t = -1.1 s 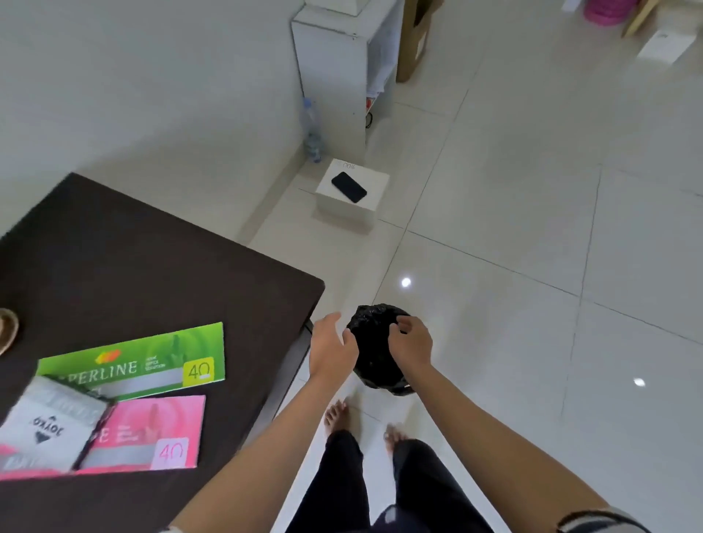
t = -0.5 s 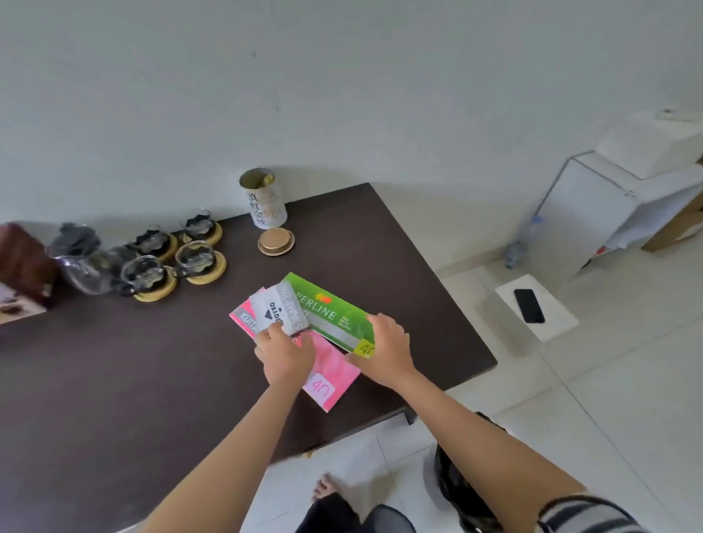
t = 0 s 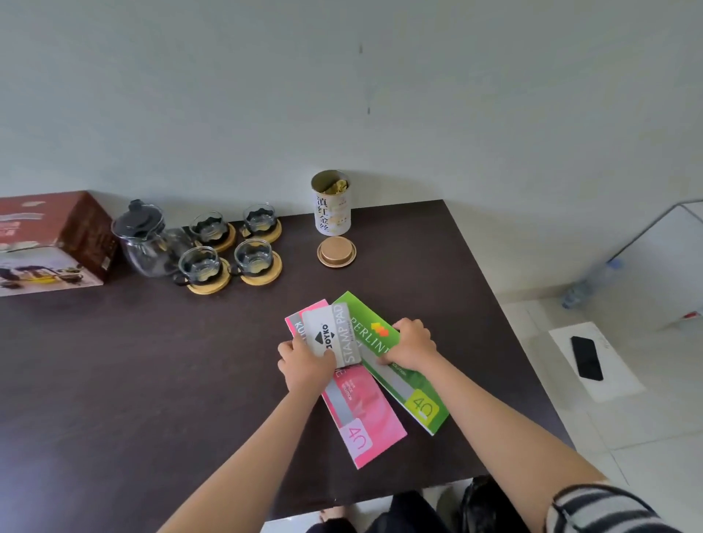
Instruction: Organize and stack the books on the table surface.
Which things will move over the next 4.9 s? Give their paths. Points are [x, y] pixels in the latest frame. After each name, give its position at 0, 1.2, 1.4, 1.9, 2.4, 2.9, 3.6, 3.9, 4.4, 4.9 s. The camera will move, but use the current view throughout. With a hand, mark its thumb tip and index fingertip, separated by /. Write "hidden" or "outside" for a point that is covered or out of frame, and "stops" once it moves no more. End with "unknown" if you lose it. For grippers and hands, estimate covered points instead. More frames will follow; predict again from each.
green Paperline receipt book: [389, 360] [344, 383] [344, 382] [345, 375] [344, 372] [346, 378] [354, 355] [402, 294] [405, 254] [404, 257]
gray Joyko stamp pad box: [331, 334] [329, 321] [331, 321] [331, 321] [328, 318] [330, 316] [336, 293] [391, 235] [398, 202] [397, 208]
left hand: [326, 351]/[303, 340] [330, 330]/[300, 328] [331, 345]/[297, 340] [357, 475]/[327, 404] [355, 465]/[332, 412] [320, 336]/[316, 327] [328, 318]/[318, 309] [383, 253]/[373, 246] [392, 218]/[383, 218] [390, 222]/[387, 228]
right hand: [374, 360]/[396, 325] [353, 329]/[347, 310] [347, 339]/[358, 312] [374, 466]/[366, 393] [368, 461]/[368, 400] [350, 315]/[351, 320] [351, 300]/[358, 295] [406, 242]/[404, 242] [409, 210]/[406, 212] [408, 218]/[413, 219]

